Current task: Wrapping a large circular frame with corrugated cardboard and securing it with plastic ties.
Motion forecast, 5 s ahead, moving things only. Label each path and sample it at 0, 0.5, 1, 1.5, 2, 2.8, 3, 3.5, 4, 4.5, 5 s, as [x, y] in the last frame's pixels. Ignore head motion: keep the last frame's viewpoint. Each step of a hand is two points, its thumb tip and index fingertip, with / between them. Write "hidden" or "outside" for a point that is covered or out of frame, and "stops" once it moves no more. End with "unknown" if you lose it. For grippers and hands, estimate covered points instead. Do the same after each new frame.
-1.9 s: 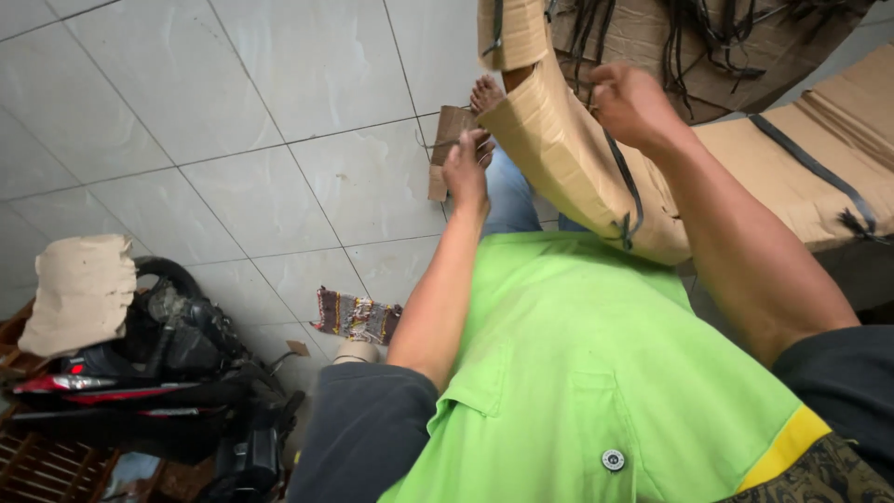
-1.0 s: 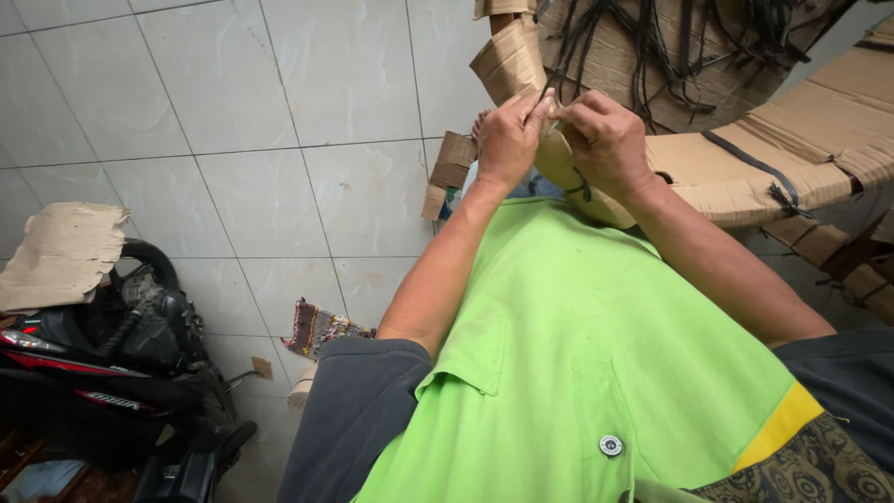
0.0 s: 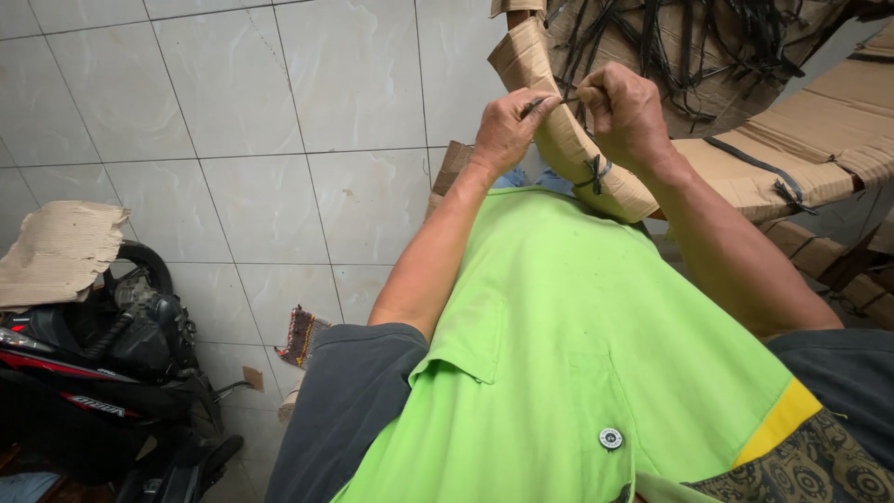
black plastic tie strip: [563, 101] [565, 99] [542, 94] [546, 96] [541, 103] [536, 121] [536, 115] [536, 119] [548, 110] [573, 103] [553, 109]
left hand: [557, 101]/[560, 97] [550, 104]/[550, 102] [552, 98]/[555, 99] [544, 81]/[540, 111] [536, 83]/[529, 93] [530, 91]/[522, 85] [525, 101]/[523, 101] [542, 123]/[535, 129] [521, 127]/[515, 137] [556, 101]/[562, 107] [568, 112]/[565, 108]
right hand: [591, 86]/[593, 96] [604, 82]/[600, 92] [555, 116]/[545, 82] [549, 102]/[551, 94] [551, 106]/[544, 101] [544, 108]/[538, 119] [545, 112]/[542, 115] [543, 107]/[543, 113] [568, 88]/[580, 93] [602, 97]/[612, 101] [557, 111]/[563, 120]

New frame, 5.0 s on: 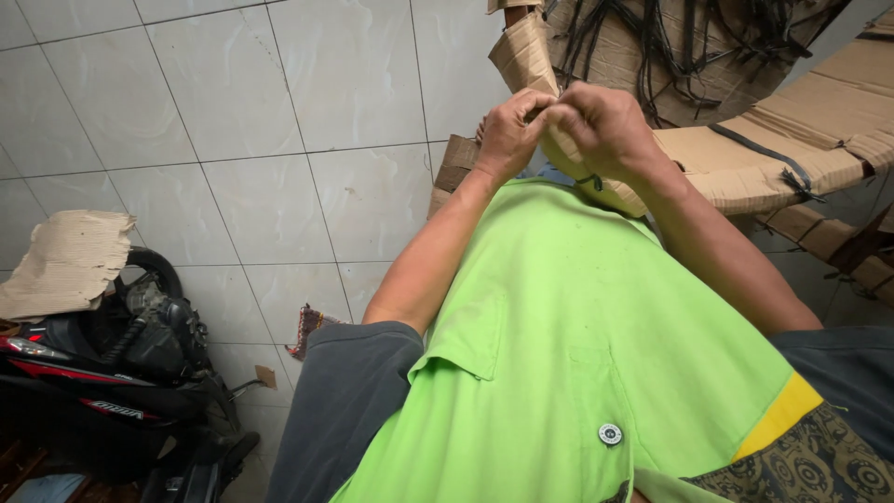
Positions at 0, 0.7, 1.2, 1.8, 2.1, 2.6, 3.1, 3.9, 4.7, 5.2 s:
black plastic tie strip: [548, 108] [550, 94] [538, 85] [552, 95] [554, 88] [553, 92] [548, 107] stops
left hand: [563, 110]/[560, 106] [555, 97]/[550, 108] [542, 89]/[536, 96] [533, 100]/[546, 82] [547, 106]/[546, 93] [545, 107]/[540, 117] [522, 128]/[523, 130] [459, 244]/[459, 252] [538, 309]/[535, 304] [530, 351]/[525, 346]
right hand: [552, 110]/[559, 119] [562, 93]/[566, 103] [564, 104]/[553, 94] [561, 100]/[561, 102] [554, 89]/[555, 111] [550, 92]/[560, 112] [557, 82]/[564, 99] [665, 135]/[652, 138] unknown

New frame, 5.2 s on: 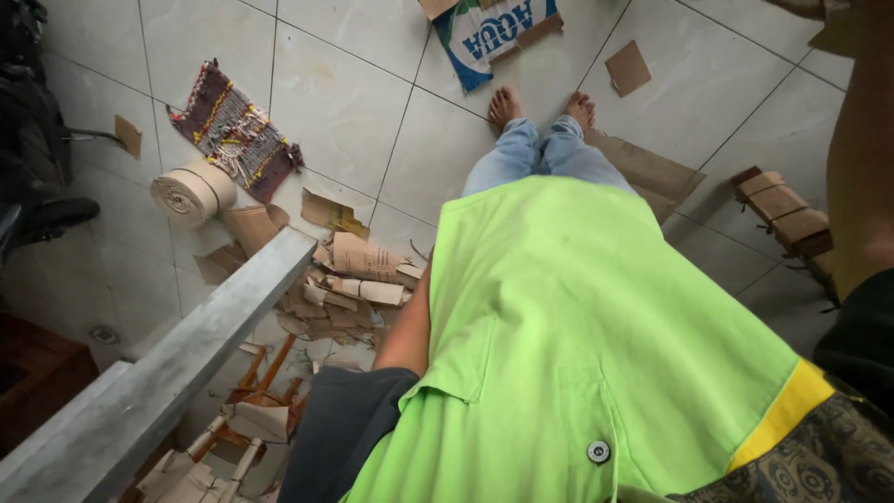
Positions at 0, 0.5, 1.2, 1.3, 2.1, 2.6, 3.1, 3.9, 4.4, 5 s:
AQUA-printed corrugated cardboard sheet: [492, 31] [492, 31] [480, 45] [479, 47] [410, 42] outside outside outside hidden hidden
left hand: [471, 210]/[465, 209] [498, 213]/[467, 201] [454, 178]/[439, 176] [453, 177]/[439, 177] [405, 15]/outside outside outside unknown

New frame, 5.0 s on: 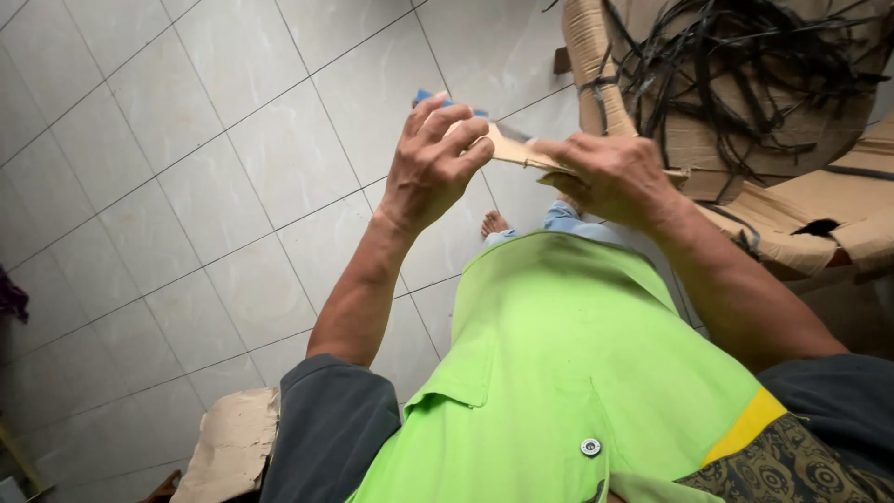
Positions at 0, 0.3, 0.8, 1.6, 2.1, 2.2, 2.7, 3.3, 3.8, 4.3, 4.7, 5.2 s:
AQUA-printed corrugated cardboard sheet: [514, 147] [477, 123] [496, 172] [547, 119] [582, 41] [582, 36] [563, 30] [566, 38] [579, 37] [605, 8] [573, 54] [565, 63]
left hand: [485, 137]/[477, 151] [435, 153]/[439, 164] [433, 136]/[427, 136] [504, 87]/[470, 21] [601, 55]/outside [599, 33]/outside outside/[521, 2] [588, 2]/[533, 2] outside outside [599, 12]/outside [583, 20]/outside
right hand: [555, 176]/[540, 143] [583, 162]/[574, 145] [550, 183]/[552, 144] [633, 72]/[632, 76] [656, 46]/[651, 56] [650, 50]/[643, 58] [597, 67]/[595, 79] [587, 73]/[586, 84] [619, 39]/[616, 50] outside [598, 26]/[586, 58] [582, 38]/[579, 67]

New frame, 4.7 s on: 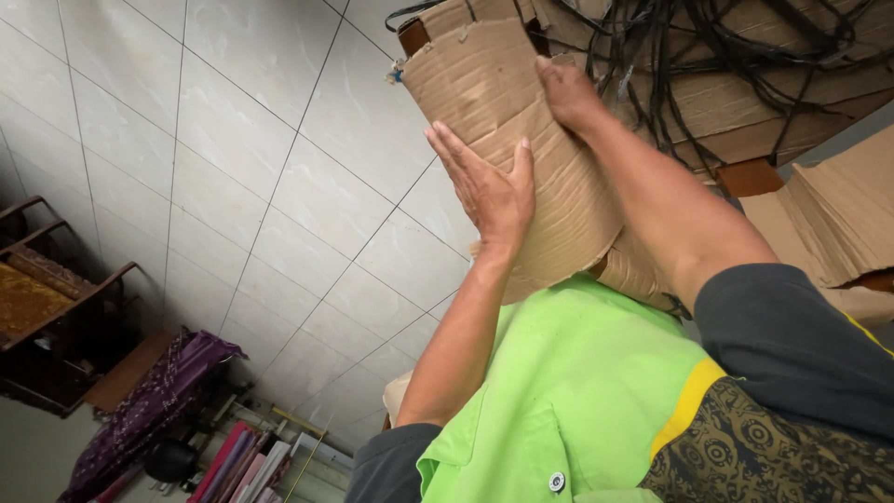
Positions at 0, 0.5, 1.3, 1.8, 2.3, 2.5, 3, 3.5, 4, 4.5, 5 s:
AQUA-printed corrugated cardboard sheet: [520, 147] [517, 146] [514, 142] [516, 156] [529, 156] [537, 154] [533, 148] [521, 142] [523, 133] [522, 133] [515, 135]
left hand: [522, 142]/[435, 127] [509, 148]/[438, 132] [512, 141]/[431, 133] [506, 147]/[434, 131] [505, 147]/[436, 129] [509, 140]/[433, 130] [477, 98]/[456, 107] [450, 69]/[458, 96] [482, 110]/[412, 104] [481, 115]/[424, 107] [478, 116]/[420, 111]
right hand: [542, 53]/[545, 87] [532, 58]/[544, 86] [530, 52]/[545, 81] [536, 111]/[528, 89] [543, 234]/[545, 189] [547, 231]/[547, 192] [541, 234]/[548, 188] [528, 235]/[549, 189] [525, 236]/[545, 189] [571, 35]/[587, 9] outside/[618, 0]

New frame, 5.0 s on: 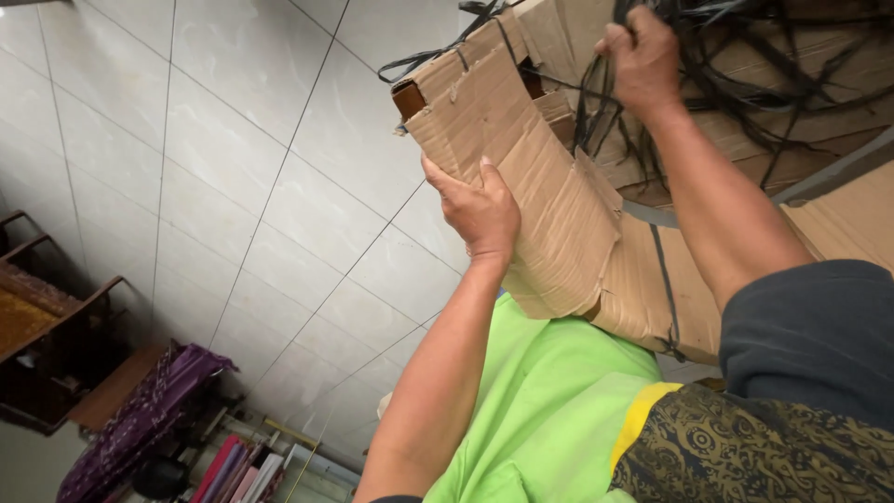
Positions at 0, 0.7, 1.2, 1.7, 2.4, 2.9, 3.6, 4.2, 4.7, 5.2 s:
black plastic tie strip: [603, 63] [585, 81] [563, 112] [581, 143] [588, 123] [540, 94] [539, 84] [546, 89] [537, 89] [412, 167]
left hand: [483, 162]/[424, 156] [480, 166]/[420, 156] [486, 167]/[425, 155] [488, 165]/[429, 154] [479, 164]/[418, 155] [479, 166]/[419, 154] [426, 167]/[461, 167] [432, 146]/[457, 160] [437, 141]/[456, 166] [406, 163]/[436, 185]
right hand: [610, 28]/[620, 45] [574, 123]/[569, 84] [554, 114]/[547, 105] [584, 148]/[582, 160] [577, 145]/[576, 159] [541, 112]/[543, 98] [537, 112]/[530, 123] [549, 120]/[535, 132] [529, 116]/[527, 99] [561, 105]/[565, 103]

